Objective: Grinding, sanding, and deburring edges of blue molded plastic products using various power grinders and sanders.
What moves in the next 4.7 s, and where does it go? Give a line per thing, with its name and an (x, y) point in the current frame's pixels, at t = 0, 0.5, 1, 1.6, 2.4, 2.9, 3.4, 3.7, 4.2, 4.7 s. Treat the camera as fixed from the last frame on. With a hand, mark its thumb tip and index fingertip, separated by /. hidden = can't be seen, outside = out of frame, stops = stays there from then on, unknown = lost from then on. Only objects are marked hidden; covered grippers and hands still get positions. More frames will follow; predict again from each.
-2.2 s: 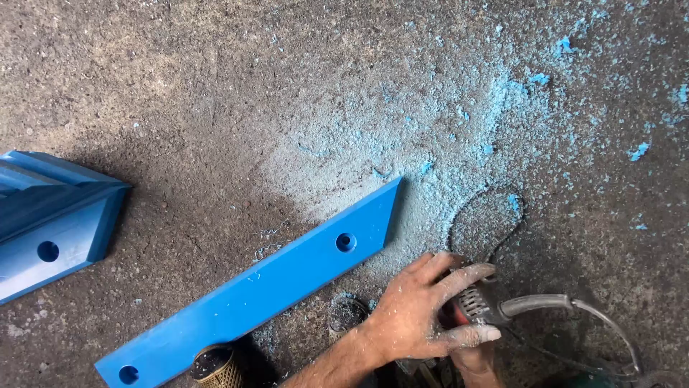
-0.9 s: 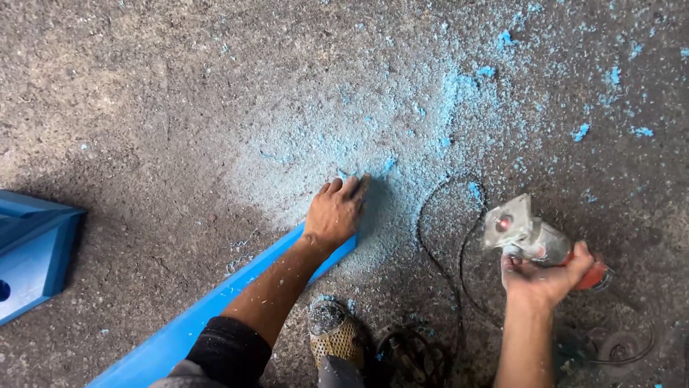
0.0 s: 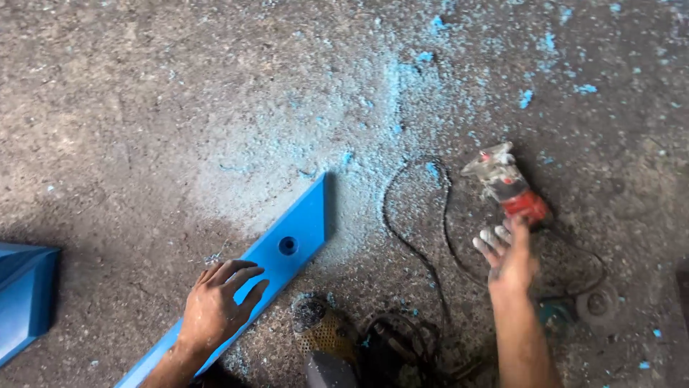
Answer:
blue plastic plank with angled end and two holes: (199, 329) (199, 329) (199, 329) (199, 329) (199, 329) (199, 329) (176, 346) stops
teal angle grinder with green disc: (557, 313) (555, 315) (468, 333) (397, 306) (380, 298) (356, 261) (353, 263) (347, 265) (332, 243) (338, 238)
left hand: (265, 285)/(262, 271) (353, 337)/(351, 320) outside/(406, 351) outside/(381, 338) outside/(366, 352) (309, 311)/(279, 258) (267, 301)/(225, 255) stops
right hand: (524, 223)/(515, 225) (535, 313)/(564, 335) (469, 353)/(445, 331) (431, 291)/(415, 273) (409, 301)/(401, 273) (370, 278)/(383, 258) (372, 294)/(383, 263) (368, 298)/(380, 270) (359, 277)/(369, 249) (365, 270)/(375, 243)

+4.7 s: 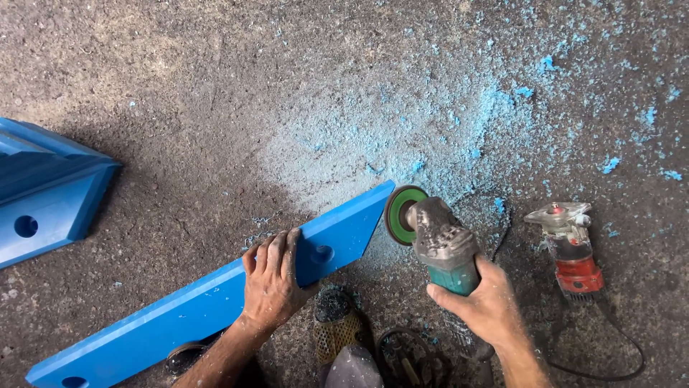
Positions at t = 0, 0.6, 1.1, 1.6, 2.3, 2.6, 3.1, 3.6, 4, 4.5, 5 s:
blue plastic plank with angled end and two holes: (217, 300) (218, 298) (218, 297) (238, 257) (257, 247) (254, 248) (235, 229) (321, 223) (329, 220) (339, 216) (342, 219)
teal angle grinder with green disc: (449, 259) (435, 263) (465, 253) (466, 281) (433, 296) (427, 294) (421, 295) (415, 300) (387, 303) (216, 349) (240, 342)
left hand: (317, 285)/(294, 231) (318, 287)/(293, 230) (316, 285)/(298, 222) (338, 242)/(325, 182) (167, 332)/(159, 274) (176, 320)/(165, 258) (166, 277)/(156, 243) (258, 266)/(255, 242) (187, 307)/(177, 275) (192, 301)/(176, 275) (193, 298)/(179, 273)
right hand: (433, 291)/(446, 267) (420, 296)/(432, 270) (445, 279)/(457, 256) (443, 303)/(455, 283) (414, 321)/(426, 295) (410, 321)/(422, 294) (403, 326)/(414, 299) (401, 335)/(418, 295) (375, 340)/(394, 296) outside/(234, 323) outside/(251, 319)

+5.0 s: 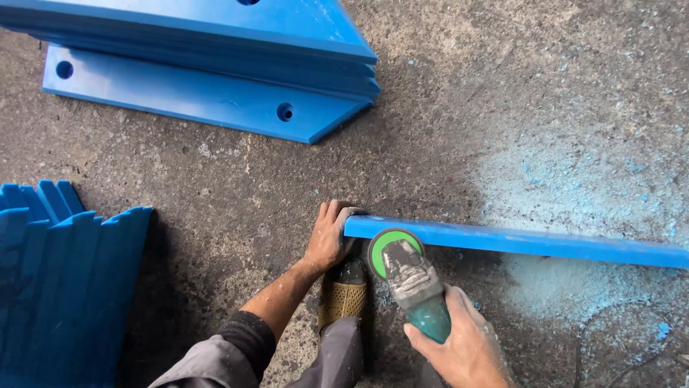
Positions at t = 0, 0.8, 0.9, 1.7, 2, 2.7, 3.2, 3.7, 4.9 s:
blue plastic plank with angled end and two holes: (522, 242) (516, 244) (516, 241) (514, 240) (507, 237) (492, 233) (488, 228) (486, 228) (430, 221)
teal angle grinder with green disc: (416, 291) (377, 271) (396, 280) (488, 294) (480, 293) (568, 306) (528, 292) (639, 306) (586, 298)
right hand: (401, 326)/(428, 278) (373, 313)/(401, 266) (384, 318)/(412, 271) (466, 324)/(492, 306) (467, 326)/(492, 306) (546, 330)/(566, 326) (511, 320)/(539, 305) (603, 327)/(613, 321) (571, 329)/(582, 316)

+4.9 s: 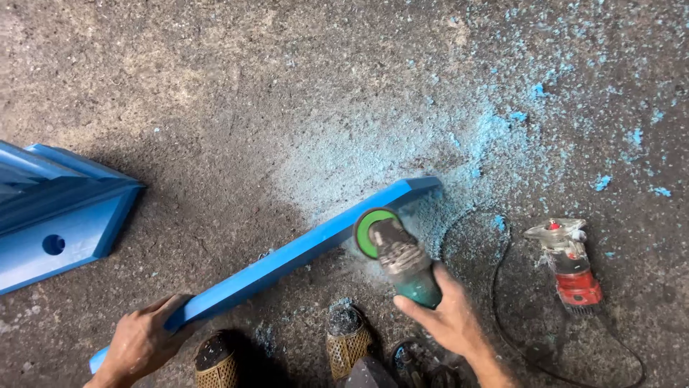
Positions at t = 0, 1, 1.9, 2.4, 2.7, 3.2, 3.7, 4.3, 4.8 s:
blue plastic plank with angled end and two holes: (274, 264) (246, 295) (234, 290) (211, 312) (202, 318) (200, 319) stops
teal angle grinder with green disc: (406, 265) (385, 295) (446, 295) (392, 325) (426, 293) (422, 290) (435, 285) (395, 332) (391, 339)
left hand: (199, 327)/(193, 296) (156, 358)/(151, 326) (300, 273)/(297, 251) (228, 331)/(225, 284) (220, 335)/(219, 294) (217, 340)/(221, 296) (220, 340)/(215, 296) (221, 340)/(219, 294) (225, 339)/(224, 292)
right hand: (401, 304)/(414, 280) (377, 332)/(405, 296) (434, 322)/(437, 302) (391, 360)/(392, 305) (414, 327)/(416, 295) (411, 326)/(415, 292) (428, 323)/(428, 297) (403, 362)/(395, 303) (396, 371)/(395, 313)

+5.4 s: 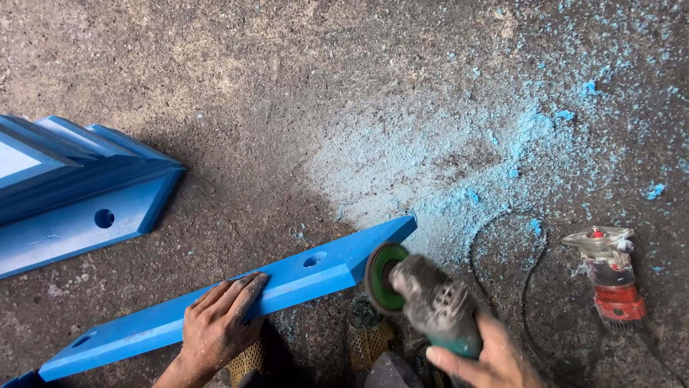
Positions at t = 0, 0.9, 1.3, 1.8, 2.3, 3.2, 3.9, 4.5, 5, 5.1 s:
blue plastic plank with angled end and two holes: (237, 301) (252, 264) (243, 270) (280, 262) (310, 254) (303, 274) (314, 266) (316, 252) stops
teal angle grinder with green disc: (441, 310) (483, 293) (480, 291) (493, 291) (483, 288) (472, 295) (381, 316) (420, 289) (402, 298) (453, 280)
left hand: (261, 320)/(262, 274) (295, 250)/(286, 227) (253, 278)/(242, 245) (275, 278)/(273, 254) (311, 287)/(296, 239) (286, 304)/(275, 272) (283, 299)/(282, 259) (276, 285)/(281, 251) stops
right hand: (435, 352)/(431, 304) (469, 319)/(475, 294) (466, 317)/(473, 292) (477, 321)/(484, 290) (468, 321)/(475, 290) (456, 325)/(467, 298) (374, 349)/(400, 300) (406, 321)/(434, 302) (395, 332)/(418, 304) (435, 314)/(455, 293)

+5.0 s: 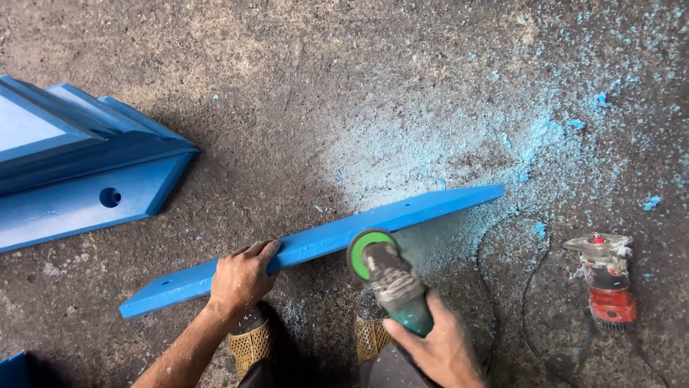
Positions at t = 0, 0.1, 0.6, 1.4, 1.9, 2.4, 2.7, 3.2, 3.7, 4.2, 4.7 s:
blue plastic plank with angled end and two holes: (314, 242) (310, 244) (307, 245) (303, 242) (302, 241) (297, 242) (299, 242) (315, 239) (328, 240) (333, 238) (441, 189)
teal angle grinder with green disc: (398, 291) (447, 275) (420, 285) (521, 248) (512, 244) (515, 239) (428, 270) (417, 272) (421, 279) (463, 280) (455, 282)
left hand: (269, 275)/(276, 242) (270, 273)/(277, 242) (271, 272)/(276, 240) (271, 267)/(274, 240) (272, 267)/(273, 237) (270, 266)/(271, 237) (273, 267)/(274, 237) (270, 268)/(269, 242) (214, 294)/(205, 269) (175, 305)/(164, 283) (294, 268)/(289, 243)
right hand: (393, 323)/(412, 298) (430, 306)/(447, 289) (414, 314)/(432, 292) (496, 268)/(507, 257) (489, 266)/(504, 253) (493, 261)/(505, 251) (421, 299)/(440, 280) (401, 299)/(427, 283) (398, 309)/(427, 286) (444, 309)/(463, 287) (443, 311)/(458, 284)

